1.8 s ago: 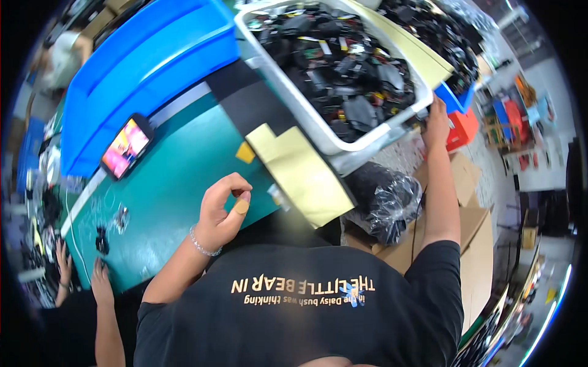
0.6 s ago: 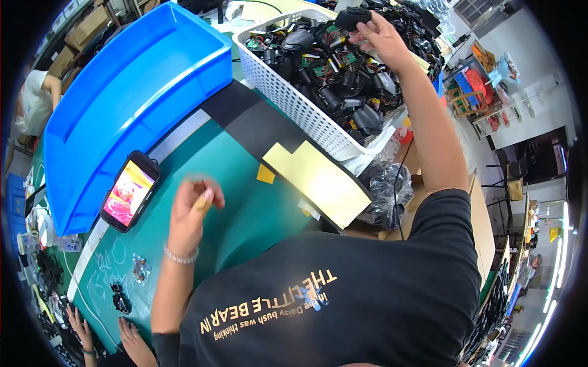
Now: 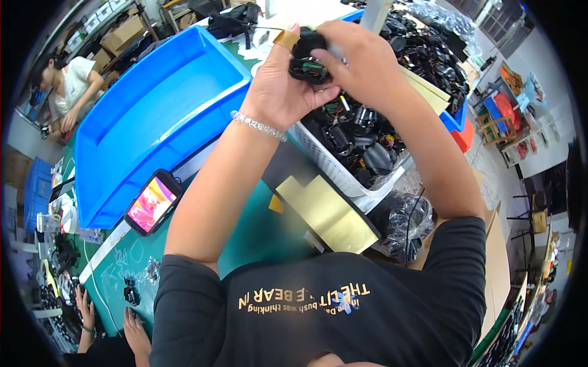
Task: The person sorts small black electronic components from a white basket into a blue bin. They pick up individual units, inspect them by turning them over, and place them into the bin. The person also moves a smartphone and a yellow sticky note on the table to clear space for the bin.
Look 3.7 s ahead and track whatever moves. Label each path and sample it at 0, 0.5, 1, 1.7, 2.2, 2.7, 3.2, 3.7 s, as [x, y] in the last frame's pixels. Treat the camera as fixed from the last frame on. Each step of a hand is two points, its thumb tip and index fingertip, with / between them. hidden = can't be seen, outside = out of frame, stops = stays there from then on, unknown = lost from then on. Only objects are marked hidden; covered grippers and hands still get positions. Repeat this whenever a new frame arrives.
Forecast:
black electronic unit with circuit board: [309, 57] [153, 83] [158, 131] [152, 140] stops
black electronic unit with circuit board: hidden [283, 79] [288, 91] [182, 117] stops
black electronic unit with circuit board: hidden hidden hidden hidden hidden [315, 45] [189, 72] hidden
left hand: [288, 26]/[319, 38] [164, 79]/[155, 73] [160, 141]/[161, 125] [172, 180]/[154, 163] [238, 203]/[235, 192] [234, 177]/[232, 163] [249, 184]/[244, 175] [241, 196]/[239, 186]
right hand: [316, 52]/[316, 41] [289, 80]/[272, 48] [298, 109]/[271, 76] [180, 124]/[182, 100] [296, 81]/[286, 59] [309, 53]/[309, 35] [196, 75]/[197, 66] [223, 49]/[222, 28]

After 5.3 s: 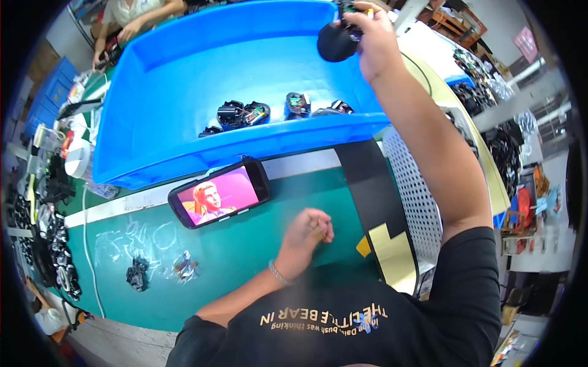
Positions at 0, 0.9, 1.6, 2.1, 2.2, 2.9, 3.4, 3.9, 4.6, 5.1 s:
black electronic unit with circuit board: [340, 37] [351, 121] [272, 146] [208, 132] [243, 116] hidden hidden hidden hidden hidden
black electronic unit with circuit board: hidden hidden hidden hidden hidden [476, 132] [441, 194] [387, 205] [391, 230] [380, 230]
black electronic unit with circuit board: hidden hidden hidden hidden hidden hidden hidden [438, 123] [399, 213] [396, 218]
left hand: [326, 225]/[329, 221] [317, 227]/[325, 221] [314, 218]/[324, 215] [297, 209]/[310, 207] [311, 214]/[322, 212] [383, 229]/[383, 220] [457, 158]/[465, 167] [377, 167]/[397, 176] [385, 193]/[414, 192] [358, 201]/[398, 192]
right hand: [348, 10]/[354, 2] [342, 118]/[318, 114] [256, 127]/[236, 130] [199, 131]/[192, 116] [223, 83]/[215, 58] [474, 131]/[477, 122] [447, 181]/[440, 150] [438, 131]/[442, 114] [395, 243]/[401, 219] [440, 179]/[445, 154]

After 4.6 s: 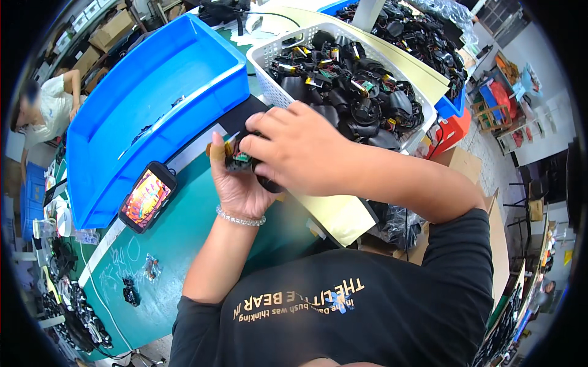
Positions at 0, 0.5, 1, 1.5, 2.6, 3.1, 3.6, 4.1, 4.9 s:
black electronic unit with circuit board: [248, 161] [250, 167] [247, 170] [260, 169] [258, 235] [267, 236] [255, 259] [281, 249] [229, 252]
black electronic unit with circuit board: [250, 142] [261, 149] [258, 152] hidden [271, 222] hidden hidden hidden hidden
black electronic unit with circuit board: hidden [327, 81] [329, 42] [272, 126] [250, 258] [263, 256] hidden hidden hidden
black electronic unit with circuit board: hidden hidden hidden hidden [368, 76] [317, 131] [263, 259] [270, 262] hidden
black electronic unit with circuit board: hidden hidden hidden hidden hidden hidden [409, 107] [395, 99] [219, 270]
left hand: [211, 133]/[256, 116] [201, 151]/[257, 126] [200, 155]/[250, 128] [210, 147]/[271, 121] [223, 214]/[275, 208] [239, 212]/[290, 208] [268, 228]/[277, 207] [253, 219]/[300, 210] [222, 223]/[253, 220]
right hand: [269, 171]/[255, 146] [329, 93]/[323, 69] [330, 39]/[328, 31] [259, 97]/[251, 85] [365, 80]/[369, 69] [323, 116]/[307, 90] [270, 261]/[254, 242] [392, 107]/[389, 85] [247, 301]/[223, 295]

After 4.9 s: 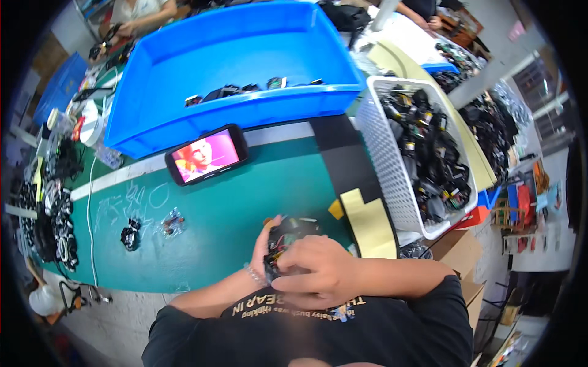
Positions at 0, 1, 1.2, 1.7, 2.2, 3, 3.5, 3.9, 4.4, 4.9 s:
black electronic unit with circuit board: [287, 246] [147, 81] [165, 105] [176, 121] [189, 94] stops
black electronic unit with circuit board: hidden hidden hidden hidden hidden [422, 137] [381, 145] [358, 189] [351, 186] [366, 202]
black electronic unit with circuit board: hidden hidden hidden hidden hidden [402, 108] [402, 108] [395, 109] [384, 140] [365, 210]
left hand: [279, 214]/[309, 224] [133, 85]/[155, 78] [153, 98]/[156, 109] [179, 125]/[163, 124] [191, 93]/[189, 78] [357, 112]/[354, 111] [369, 112]/[392, 139] [346, 150]/[378, 187] [331, 147]/[356, 165] [352, 163]/[375, 182]
right hand: [290, 298]/[278, 287] [144, 83]/[153, 66] [158, 92]/[170, 88] [180, 128]/[182, 115] [250, 110]/[251, 78] [416, 147]/[423, 125] [380, 166]/[389, 112] [399, 120]/[404, 100] [388, 157]/[382, 121] [391, 143]/[392, 114]

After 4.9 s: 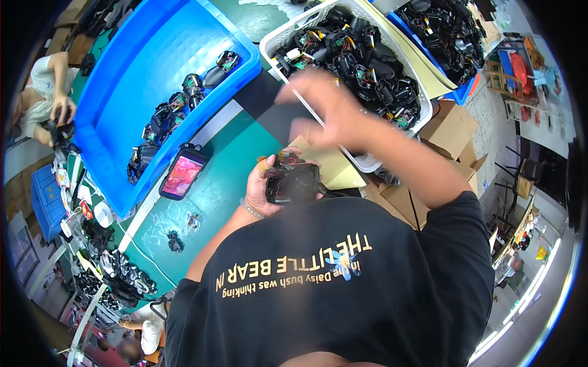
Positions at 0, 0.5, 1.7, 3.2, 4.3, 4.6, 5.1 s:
black electronic unit with circuit board: [292, 176] [273, 167] [286, 191] [274, 201] [274, 193] [275, 192] [267, 194]
black electronic unit with circuit board: [292, 184] [274, 172] hidden hidden hidden hidden hidden
black electronic unit with circuit board: hidden [361, 41] [274, 189] hidden hidden hidden hidden
black electronic unit with circuit board: hidden hidden [323, 32] [260, 210] [259, 195] [259, 194] [252, 197]
black electronic unit with dangling motor: hidden hidden hidden [315, 47] [276, 119] [279, 122] [281, 128]
left hand: [270, 153]/[299, 150] [246, 141]/[278, 134] [272, 163]/[301, 166] [261, 166]/[292, 171] [246, 158]/[280, 150] [247, 157]/[281, 150] [247, 158]/[278, 155]
right hand: [295, 125]/[287, 94] [355, 43]/[355, 34] [330, 32]/[330, 23] [316, 51]/[310, 36] [294, 92]/[266, 117] [294, 98]/[270, 120] [294, 106]/[276, 126]

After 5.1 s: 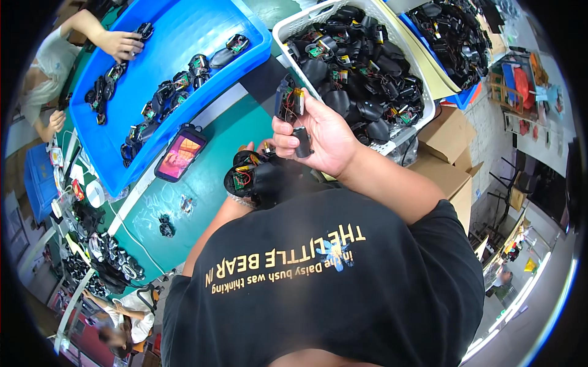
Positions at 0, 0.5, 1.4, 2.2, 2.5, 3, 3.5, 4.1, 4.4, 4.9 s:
black electronic unit with circuit board: [266, 179] [264, 175] [250, 181] [251, 179] [239, 186] [255, 182] [259, 176] [254, 182] [252, 183] [251, 186]
black electronic unit with circuit board: [252, 181] [250, 179] [238, 190] [243, 186] [233, 186] [242, 181] [248, 149] [290, 124] [290, 132] [301, 160]
black electronic unit with dangling motor: [291, 108] [296, 103] [275, 110] [272, 100] stops
left hand: [249, 141]/[280, 141] [241, 139]/[278, 137] [228, 150]/[257, 149] [226, 152]/[248, 148] [234, 154]/[250, 144] [231, 150]/[250, 150] [231, 149]/[262, 135] [215, 154]/[262, 131] [211, 156]/[260, 131] [215, 160]/[259, 136]
right hand: [303, 90]/[286, 107] [310, 87]/[292, 107] [283, 101]/[274, 113] [260, 145]/[258, 108] [250, 201]/[217, 172] [257, 190]/[238, 175] [267, 153]/[254, 104] [316, 94]/[272, 79] [295, 122]/[271, 113] [300, 169]/[270, 152]

